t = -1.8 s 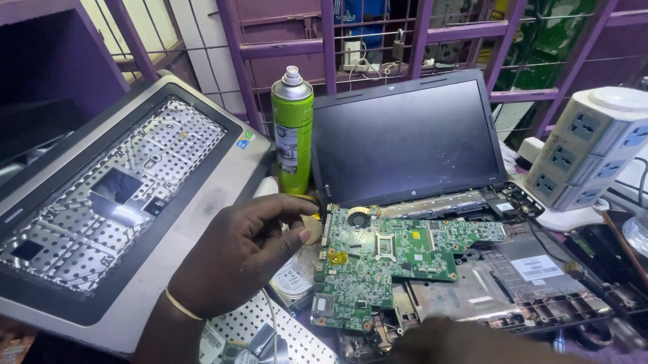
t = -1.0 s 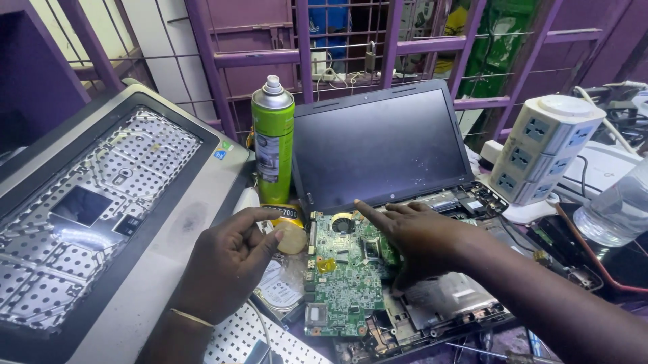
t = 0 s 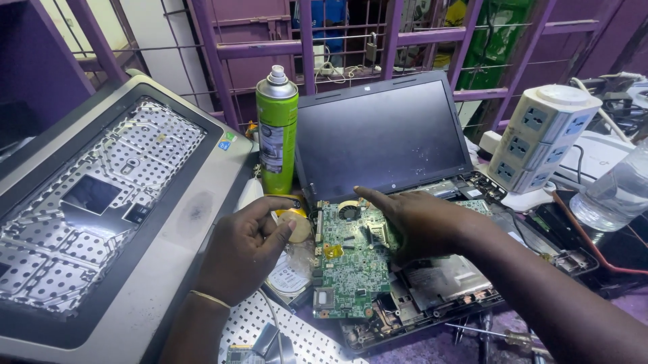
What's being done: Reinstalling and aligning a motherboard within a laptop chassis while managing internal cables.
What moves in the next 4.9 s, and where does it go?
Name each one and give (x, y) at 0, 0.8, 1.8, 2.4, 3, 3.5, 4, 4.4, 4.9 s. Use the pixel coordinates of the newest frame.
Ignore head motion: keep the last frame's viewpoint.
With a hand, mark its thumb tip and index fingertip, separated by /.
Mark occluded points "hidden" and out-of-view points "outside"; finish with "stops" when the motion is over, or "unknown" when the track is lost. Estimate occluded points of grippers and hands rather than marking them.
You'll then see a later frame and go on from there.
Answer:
green laptop motherboard: (369, 249) (375, 247) (381, 246) (377, 247) (377, 247) (376, 246) (376, 246) (378, 243) (379, 234)
left hand: (292, 224)/(292, 207) (292, 230)/(295, 212) (296, 240)/(311, 230) (290, 243)/(312, 236) (294, 241)/(313, 237) (295, 241)/(313, 236) (296, 240)/(313, 234) (299, 238)/(315, 231) (305, 232)/(316, 222)
right hand: (399, 270)/(356, 187) (405, 273)/(362, 188) (411, 274)/(370, 183) (407, 276)/(367, 185) (405, 276)/(365, 186) (406, 275)/(365, 187) (404, 273)/(363, 187) (406, 272)/(366, 183) (406, 265)/(369, 174)

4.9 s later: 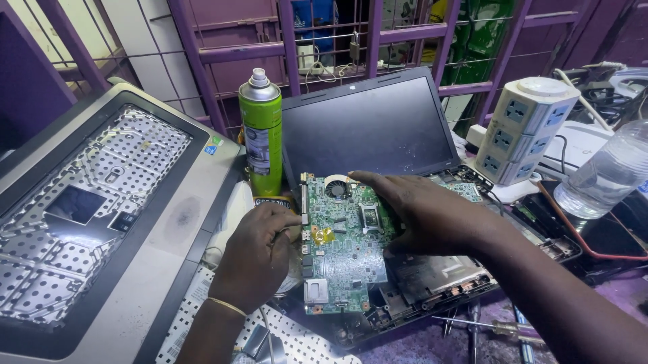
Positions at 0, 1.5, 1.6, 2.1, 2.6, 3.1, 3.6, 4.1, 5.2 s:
green laptop motherboard: (360, 231) (359, 223) (359, 223) (359, 225) (357, 232) (351, 247) (352, 252) stops
left hand: (291, 231)/(303, 221) (293, 226)/(301, 215) (293, 225)/(301, 215) (292, 226)/(301, 216) (293, 232)/(300, 223) (292, 246)/(294, 244) (287, 244)/(302, 238) (276, 241)/(298, 231) (275, 221)/(287, 203)
right hand: (392, 260)/(353, 172) (387, 255)/(354, 164) (388, 254)/(355, 165) (388, 256)/(354, 165) (385, 261)/(351, 174) (386, 270)/(345, 194) (386, 277)/(345, 196) (477, 251)/(448, 200) (565, 284)/(561, 252)

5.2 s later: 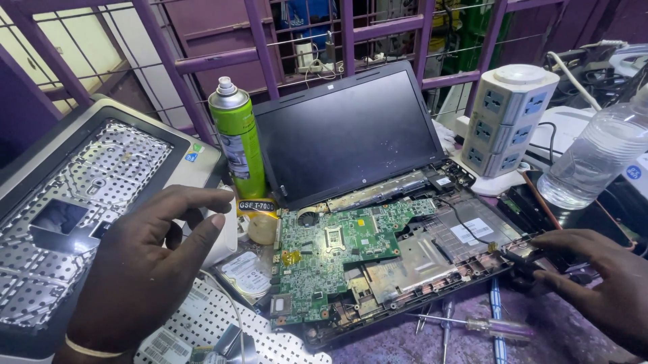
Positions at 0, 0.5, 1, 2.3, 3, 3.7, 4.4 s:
left hand: (220, 222)/(235, 204) (241, 226)/(253, 212) (250, 226)/(259, 214) (248, 233)/(259, 221) stops
right hand: (536, 273)/(533, 242) (539, 279)/(535, 244) (492, 242)/(484, 223) (319, 207)/(316, 204) stops

